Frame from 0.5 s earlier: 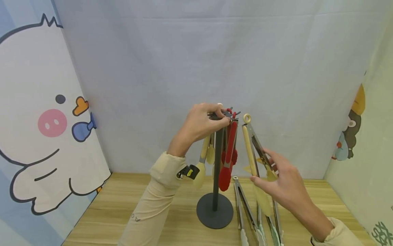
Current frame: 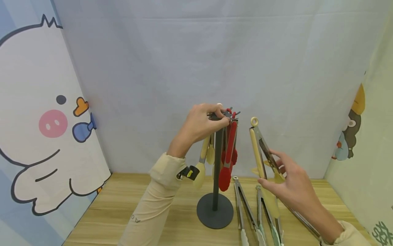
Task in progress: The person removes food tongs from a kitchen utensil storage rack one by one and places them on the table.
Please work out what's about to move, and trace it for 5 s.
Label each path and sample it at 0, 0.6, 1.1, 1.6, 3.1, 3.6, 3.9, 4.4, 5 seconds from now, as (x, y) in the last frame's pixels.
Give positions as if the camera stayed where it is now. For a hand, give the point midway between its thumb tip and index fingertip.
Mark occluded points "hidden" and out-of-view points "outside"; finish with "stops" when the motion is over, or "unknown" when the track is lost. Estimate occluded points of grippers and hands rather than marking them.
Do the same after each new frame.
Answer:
long yellow-tipped steel tongs: (265, 166) (274, 169) (285, 170) (291, 171) (307, 179) (310, 181) (314, 184) (319, 188) (323, 193)
right hand: (256, 163) (265, 164) (273, 165) (279, 167) (294, 174) (296, 176) (300, 178) (306, 180) (310, 185)

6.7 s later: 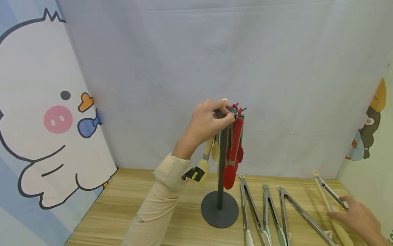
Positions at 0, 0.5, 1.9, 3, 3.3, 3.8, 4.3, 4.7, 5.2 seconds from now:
long yellow-tipped steel tongs: (336, 206) (335, 209) (340, 214) (339, 217) (335, 226) stops
right hand: (323, 203) (325, 209) (330, 212) (331, 206) (331, 202) (325, 190) (319, 180) (310, 173) (300, 162)

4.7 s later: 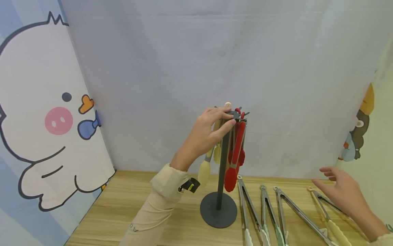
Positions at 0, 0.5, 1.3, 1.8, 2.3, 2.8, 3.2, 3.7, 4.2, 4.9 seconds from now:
left hand: (230, 121) (223, 120) (208, 118) (208, 122) (214, 130) (217, 130) (215, 132) (211, 134) stops
right hand: (305, 172) (295, 162) (270, 139) (254, 125) (232, 121) (229, 119) (223, 119) (222, 120) (224, 119) (212, 120)

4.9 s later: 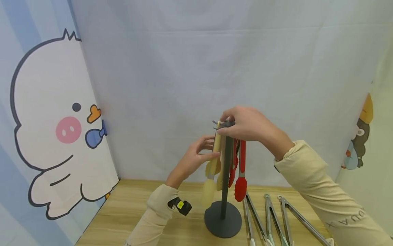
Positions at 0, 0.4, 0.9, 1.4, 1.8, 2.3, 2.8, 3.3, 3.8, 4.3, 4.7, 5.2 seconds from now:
short yellow-tipped steel tongs: (212, 164) (211, 163) (209, 166) (206, 166) (205, 166) (205, 166) (205, 163) (201, 160) (197, 165) (196, 171) (194, 176) (190, 184)
left hand: (216, 143) (214, 144) (213, 146) (211, 148) (210, 148) (208, 148) (206, 147) (201, 144) (198, 149) (196, 154) (195, 157) (191, 164)

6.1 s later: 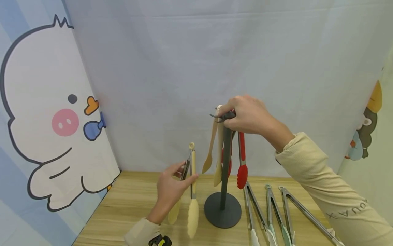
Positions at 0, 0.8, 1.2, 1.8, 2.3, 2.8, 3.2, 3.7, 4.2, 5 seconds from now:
short yellow-tipped steel tongs: (189, 189) (190, 196) (192, 199) (194, 204) (195, 207) (197, 210) (197, 212) (198, 215) stops
left hand: (190, 165) (193, 171) (195, 175) (198, 181) (199, 185) (198, 188) (198, 191) (199, 195) stops
right hand: (219, 119) (220, 119) (219, 119) (219, 119) (219, 118) (219, 118) (219, 118) (219, 118) (217, 121) (211, 122)

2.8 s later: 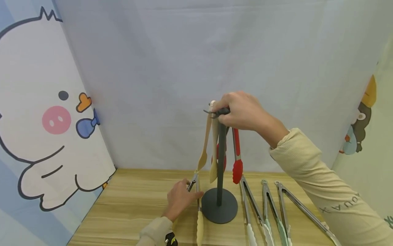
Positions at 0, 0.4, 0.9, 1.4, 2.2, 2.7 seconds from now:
left hand: (195, 185) (195, 188) (195, 191) (195, 192) (193, 193) (194, 178)
right hand: (214, 115) (214, 115) (214, 115) (212, 117) (206, 119) (212, 117)

